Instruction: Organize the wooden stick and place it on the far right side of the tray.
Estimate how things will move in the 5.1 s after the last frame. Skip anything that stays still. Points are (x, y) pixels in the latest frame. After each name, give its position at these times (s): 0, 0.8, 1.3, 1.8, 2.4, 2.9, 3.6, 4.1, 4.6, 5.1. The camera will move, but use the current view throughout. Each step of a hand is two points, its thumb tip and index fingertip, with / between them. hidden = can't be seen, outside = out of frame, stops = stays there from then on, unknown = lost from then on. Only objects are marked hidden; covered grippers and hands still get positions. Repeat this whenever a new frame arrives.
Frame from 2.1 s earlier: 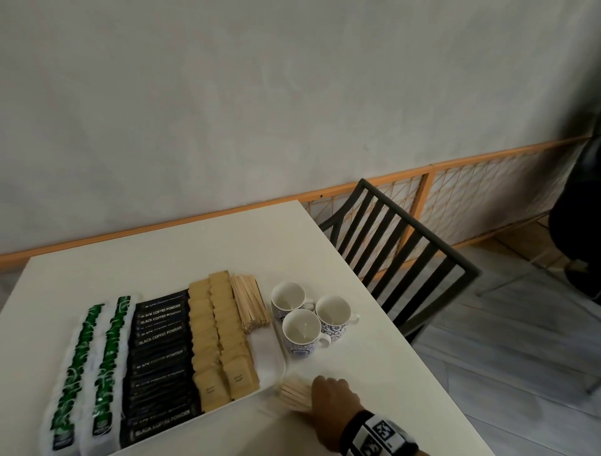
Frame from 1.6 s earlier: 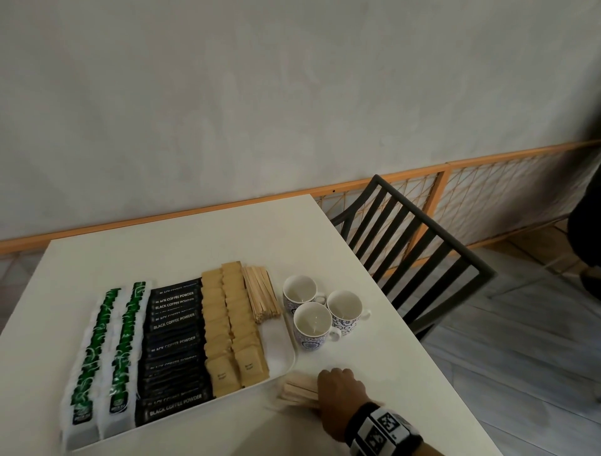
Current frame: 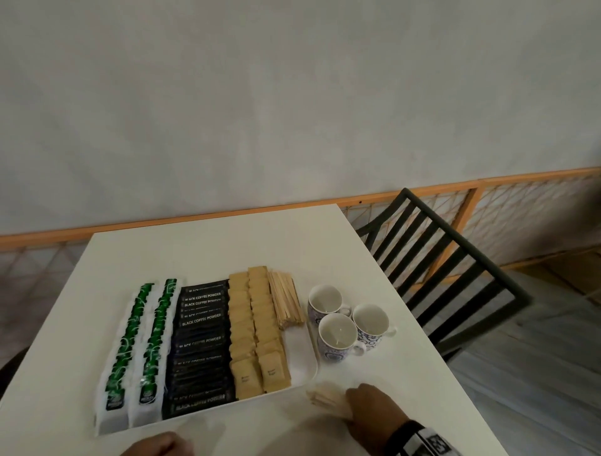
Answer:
bundle of wooden stir sticks: hidden hidden hidden hidden (220, 363) (226, 406) (219, 372) (214, 347) (231, 357) (290, 343)

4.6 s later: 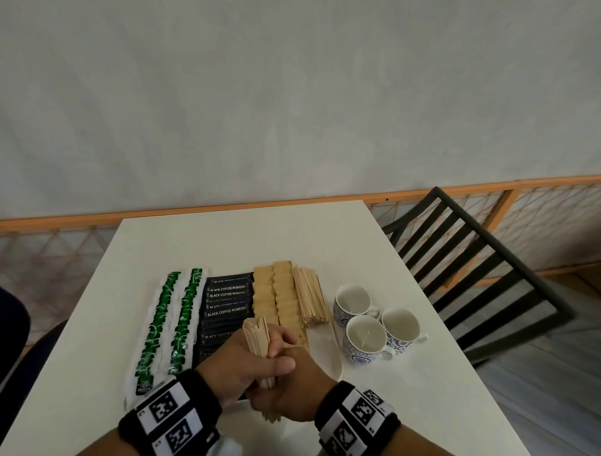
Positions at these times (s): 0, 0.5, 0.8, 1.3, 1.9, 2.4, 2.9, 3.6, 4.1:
bundle of wooden stir sticks: (262, 355) (320, 344) (316, 349) (313, 328) (296, 342) (295, 346) (294, 356) stops
white tray of sachets: (230, 327) (230, 327) (230, 327) (230, 337) (205, 355) stops
left hand: (293, 375)/(271, 362) (125, 356)/(123, 344) (129, 383)/(130, 385) (125, 396)/(113, 416) (90, 426)/(83, 433) (167, 360)/(179, 352) (287, 368)/(296, 352) (285, 398)/(292, 380) (287, 392)/(293, 371)
right hand: (254, 397)/(240, 363) (305, 363)/(326, 367) (301, 371)/(318, 373) (299, 346)/(315, 347) (290, 363)/(304, 351) (292, 364)/(302, 357) (297, 345)/(314, 365) (308, 346)/(302, 342) (308, 340)/(303, 328)

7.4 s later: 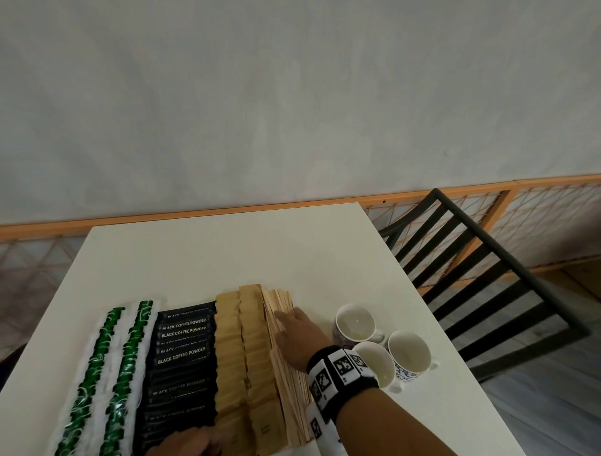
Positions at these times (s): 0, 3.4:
white tray of sachets: (186, 386) (199, 278)

